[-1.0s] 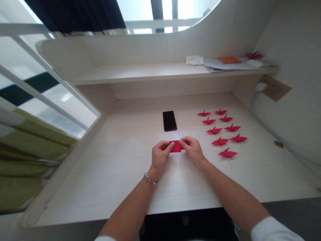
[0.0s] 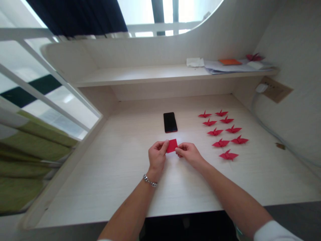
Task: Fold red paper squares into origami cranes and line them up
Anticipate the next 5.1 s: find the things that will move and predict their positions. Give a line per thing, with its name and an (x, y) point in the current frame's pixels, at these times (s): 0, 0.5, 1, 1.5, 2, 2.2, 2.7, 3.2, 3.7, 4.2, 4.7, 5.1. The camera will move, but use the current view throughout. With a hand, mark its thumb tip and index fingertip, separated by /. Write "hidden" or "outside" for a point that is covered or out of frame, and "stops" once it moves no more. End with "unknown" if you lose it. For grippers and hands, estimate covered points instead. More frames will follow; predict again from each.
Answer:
red folded origami paper: (172, 146) (174, 149) (175, 153) (176, 148) (180, 151) stops
left hand: (169, 142)/(168, 143) (176, 148)/(175, 146) (174, 144)/(176, 148) (176, 148)/(174, 147) (178, 150)/(177, 148) (180, 149)/(179, 147) (178, 150)/(178, 148) (177, 149)/(176, 147) (177, 150)/(177, 148) (175, 149)/(175, 147) (178, 151)/(177, 149) (176, 149)/(176, 147)
right hand: (175, 149)/(176, 151) (178, 148)/(179, 151) (179, 149)/(180, 152) (178, 148)/(180, 149) (180, 148)/(180, 147) (181, 147)/(181, 145) (180, 149)/(180, 148) stops

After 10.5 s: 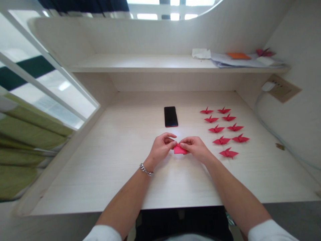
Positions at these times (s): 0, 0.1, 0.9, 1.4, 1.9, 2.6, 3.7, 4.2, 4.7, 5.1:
red folded origami paper: (180, 149) (180, 149) (179, 148) (179, 150) (179, 151) (178, 149) (181, 152) (181, 141) (178, 145) (179, 145)
left hand: (178, 143)/(176, 138) (178, 143)/(176, 138) (179, 143)/(176, 139) (179, 144)/(178, 138) (179, 145)/(177, 142) (178, 144)/(175, 140) (176, 150)/(177, 153) (180, 143)/(181, 141) (182, 146)/(181, 145) (181, 145)/(180, 144)
right hand: (179, 145)/(178, 145) (179, 145)/(178, 145) (180, 143)/(180, 142) (180, 147)/(180, 149) (180, 147)/(179, 148) (182, 146)/(181, 148) (184, 148)/(184, 150) (185, 139)/(185, 141) (182, 141)/(183, 142) (182, 145)/(182, 144)

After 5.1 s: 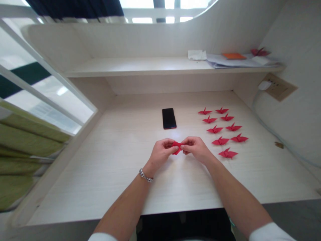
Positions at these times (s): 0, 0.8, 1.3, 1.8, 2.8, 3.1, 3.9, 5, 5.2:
left hand: (179, 148)/(178, 146) (178, 147)/(178, 149) (178, 148)/(178, 150) (179, 149)/(180, 148) (178, 145)/(177, 142) (177, 145)/(177, 141) (181, 153)/(178, 139) (178, 145)/(176, 141) (176, 144)/(173, 139)
right hand: (180, 147)/(180, 146) (182, 146)/(181, 143) (184, 146)/(182, 144) (180, 147)/(179, 148) (180, 146)/(179, 148) (178, 146)/(178, 148) (179, 146)/(179, 148) (179, 145)/(179, 149) (182, 141)/(182, 147)

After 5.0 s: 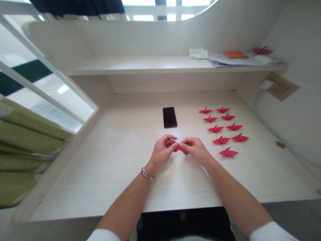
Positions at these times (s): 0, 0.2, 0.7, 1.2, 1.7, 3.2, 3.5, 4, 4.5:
red folded origami paper: (177, 147) (177, 144) (177, 146) (176, 148) (176, 145) (181, 152) (186, 147) (180, 147) (180, 144)
left hand: (179, 144)/(176, 140) (177, 143)/(173, 138) (178, 144)/(175, 139) (179, 145)/(176, 141) (177, 143)/(173, 139) (177, 151)/(180, 153) (171, 147)/(173, 149) (180, 146)/(180, 147) (180, 145)/(181, 141)
right hand: (179, 144)/(180, 148) (182, 140)/(183, 146) (181, 143)/(181, 148) (179, 145)/(180, 150) (181, 144)/(182, 148) (185, 148)/(184, 150) (191, 142)/(192, 145) (185, 139)/(184, 144) (184, 137)/(181, 141)

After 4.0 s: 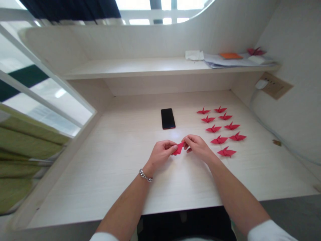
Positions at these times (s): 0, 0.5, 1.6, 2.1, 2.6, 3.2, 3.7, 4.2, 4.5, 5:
red folded origami paper: (179, 148) (178, 144) (176, 141) (176, 142) (177, 143) (177, 144) (177, 145) (176, 146) stops
left hand: (179, 147)/(179, 148) (178, 145)/(179, 141) (175, 141)/(174, 142) (176, 141)/(174, 142) (175, 140)/(176, 143) (175, 140)/(175, 141) (174, 140)/(175, 143) (175, 140)/(176, 143) stops
right hand: (183, 140)/(183, 145) (182, 138)/(179, 142) (175, 147)/(177, 137) (180, 140)/(177, 140) (179, 140)/(179, 143) (179, 140)/(178, 143) (180, 142)/(178, 145) (178, 142)/(178, 143) (179, 142)/(178, 143) (179, 144)/(178, 146)

